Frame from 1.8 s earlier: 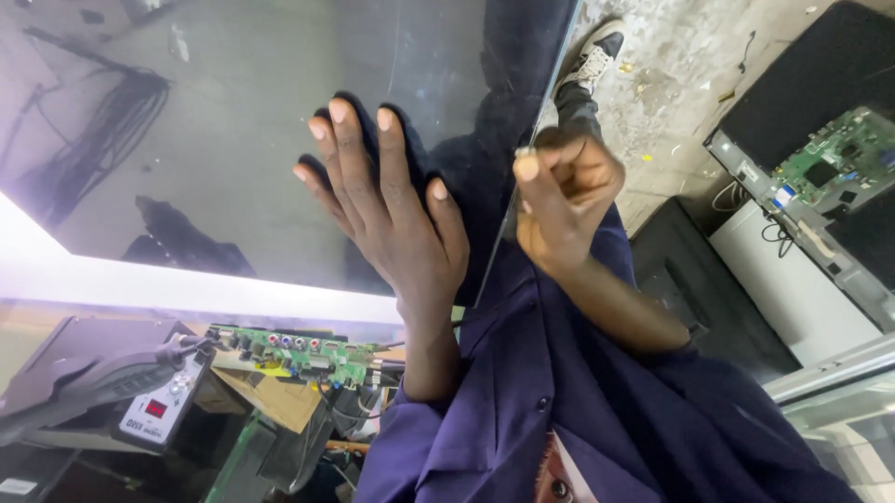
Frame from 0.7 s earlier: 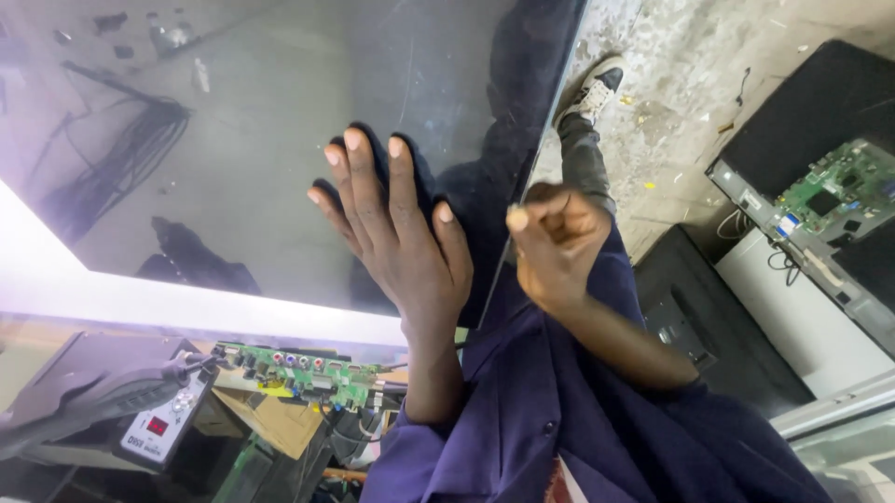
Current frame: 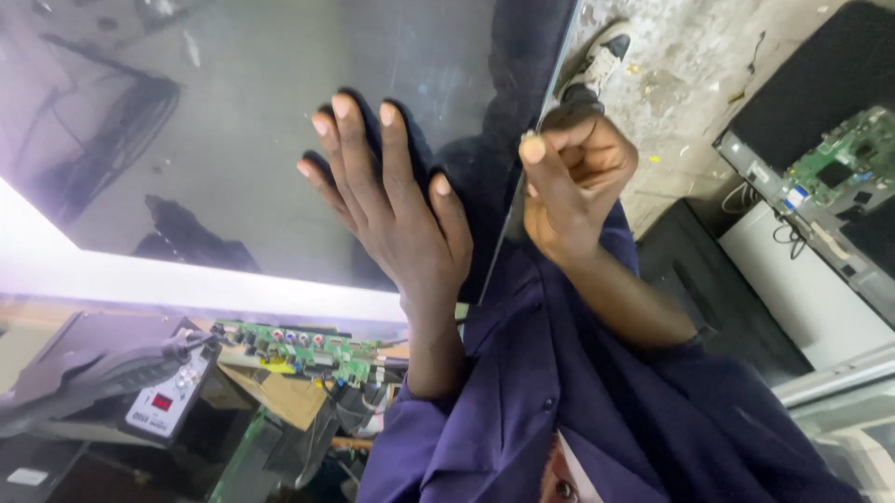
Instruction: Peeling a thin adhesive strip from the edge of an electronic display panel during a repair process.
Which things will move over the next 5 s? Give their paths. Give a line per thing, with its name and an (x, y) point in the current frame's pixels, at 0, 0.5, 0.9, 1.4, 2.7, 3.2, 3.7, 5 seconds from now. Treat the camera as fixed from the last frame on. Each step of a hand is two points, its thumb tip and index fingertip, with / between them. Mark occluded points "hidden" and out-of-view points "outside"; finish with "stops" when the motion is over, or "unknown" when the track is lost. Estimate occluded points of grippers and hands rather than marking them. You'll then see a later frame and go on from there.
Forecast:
small pale scraper piece: (530, 136) (512, 202) (532, 144) (521, 172) (531, 149) (517, 182) (518, 193) (532, 151)
right hand: (522, 156)/(536, 174) (514, 195)/(527, 211) (523, 160)/(538, 184) (515, 180)/(533, 197) (522, 160)/(539, 177) (516, 182)/(532, 197) (513, 196)/(529, 206) (528, 154)/(541, 172)

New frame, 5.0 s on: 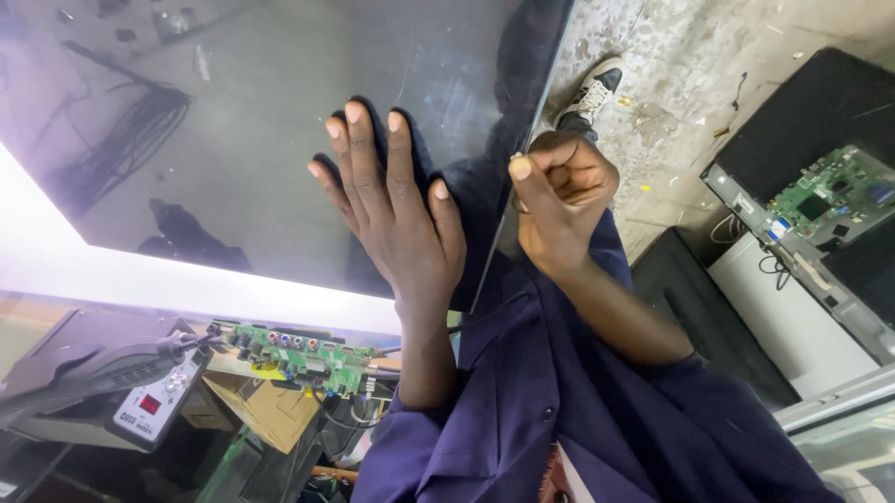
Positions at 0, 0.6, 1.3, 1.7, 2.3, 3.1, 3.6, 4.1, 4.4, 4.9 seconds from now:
small pale scraper piece: (519, 156) (731, 104) hidden hidden hidden hidden hidden hidden hidden hidden
right hand: (514, 158)/(526, 176) (755, 102)/(738, 110) unknown

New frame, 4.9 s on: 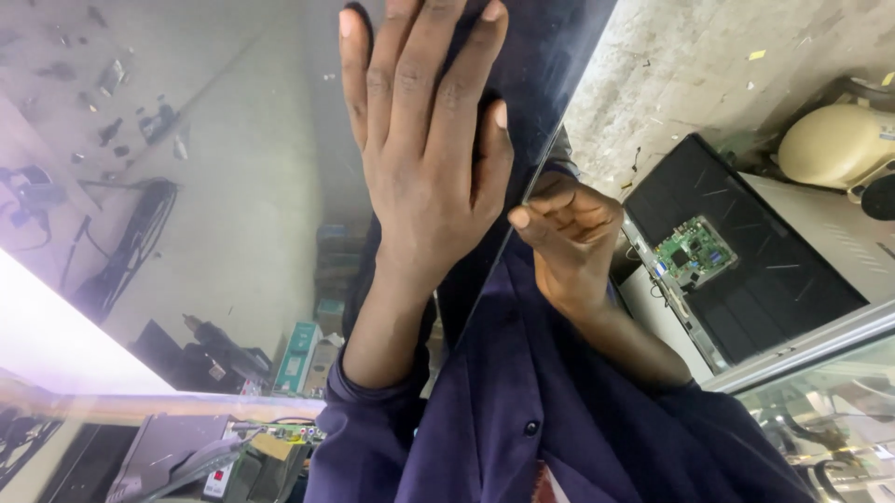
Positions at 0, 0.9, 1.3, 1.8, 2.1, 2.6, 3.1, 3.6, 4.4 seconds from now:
small pale scraper piece: (523, 205) (548, 173) (543, 199) (547, 199) (556, 196) (559, 197) (552, 205) (541, 202) (558, 149)
left hand: (489, 89)/(496, 14) (527, 82)/(505, 4) (548, 101)/(543, 55) (545, 175)/(571, 183) (536, 177)/(566, 185) (549, 168)/(572, 175) (573, 127)/(598, 137) (555, 30)/(586, 25) (547, 45)/(578, 21)
right hand: (516, 205)/(537, 202) (538, 184)/(553, 186) (533, 205)/(549, 206) (540, 201)/(553, 208) (547, 200)/(560, 210) (546, 205)/(560, 212) (543, 205)/(557, 211) (532, 199)/(547, 204) (541, 168)/(564, 172)

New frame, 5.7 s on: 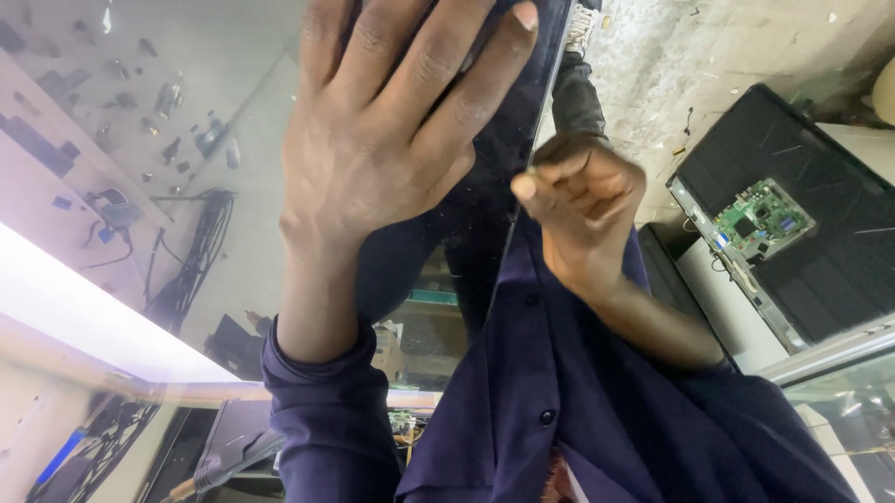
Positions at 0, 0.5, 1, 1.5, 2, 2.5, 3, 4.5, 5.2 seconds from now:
small pale scraper piece: (530, 170) (539, 137) (523, 190) (525, 197) (535, 156) (529, 181) (530, 196) (537, 155) (529, 195)
right hand: (517, 179)/(542, 181) (519, 166)/(544, 162) (517, 193)/(535, 195) (515, 196)/(539, 195) (518, 176)/(543, 176) (518, 189)/(541, 194) (518, 194)/(543, 196) (523, 167)/(544, 175) (517, 192)/(540, 194)

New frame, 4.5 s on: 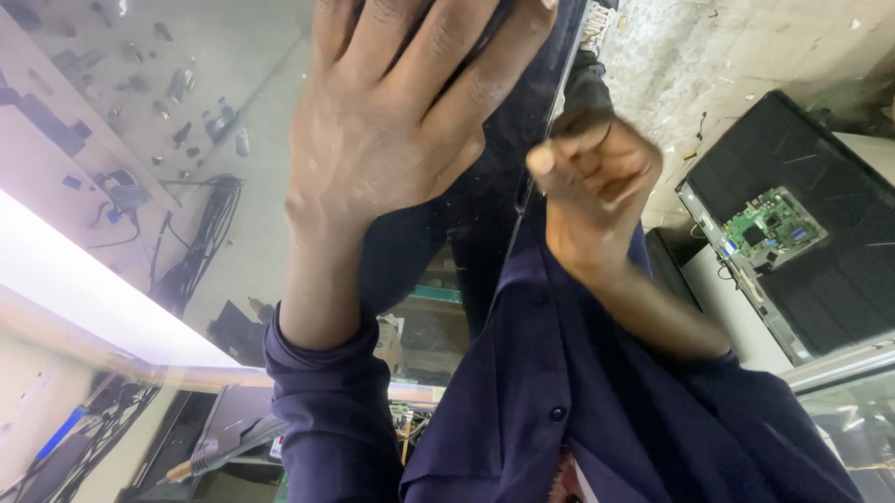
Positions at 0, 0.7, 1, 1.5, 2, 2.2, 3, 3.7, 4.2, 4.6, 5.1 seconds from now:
small pale scraper piece: (545, 144) (535, 185) (532, 185) (550, 131) (530, 186) (554, 110) (539, 158) (545, 136) (554, 119) (531, 187) (553, 106)
left hand: (442, 53)/(536, 5) (452, 48)/(542, 0) (448, 49)/outside (455, 53)/(534, 7) (460, 63)/(533, 10) (465, 56)/(533, 6) (445, 54)/(533, 3) (455, 49)/(534, 2) (450, 51)/(536, 3) (442, 52)/(534, 3) (438, 53)/(534, 5)
right hand: (531, 156)/(552, 165) (523, 182)/(547, 185) (518, 185)/(542, 180) (529, 152)/(552, 159) (520, 192)/(541, 196) (540, 116)/(561, 130) (528, 165)/(549, 170) (529, 152)/(550, 155) (541, 133)/(558, 134) (521, 194)/(541, 202) (540, 116)/(562, 122)

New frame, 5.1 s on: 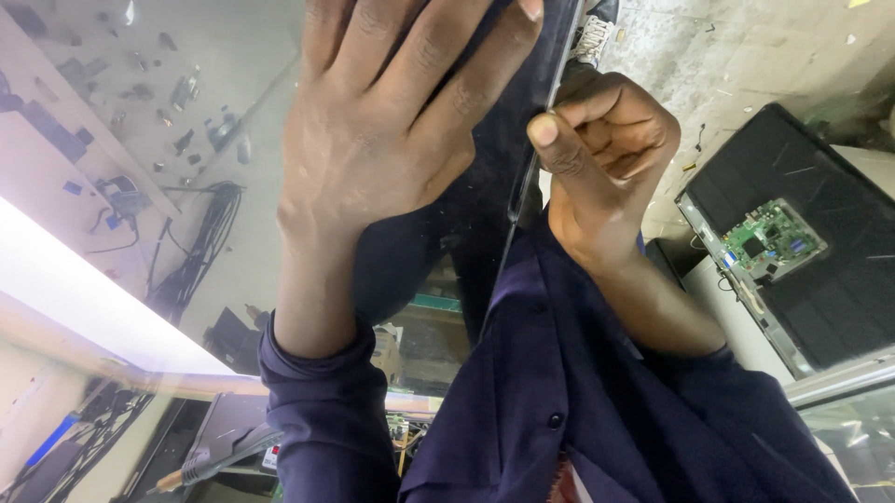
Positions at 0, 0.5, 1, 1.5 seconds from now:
small pale scraper piece: (550, 112) (526, 195) (542, 131) (524, 197)
right hand: (536, 122)/(558, 128) (513, 198)/(531, 203) (528, 143)/(545, 157) (513, 204)/(534, 209)

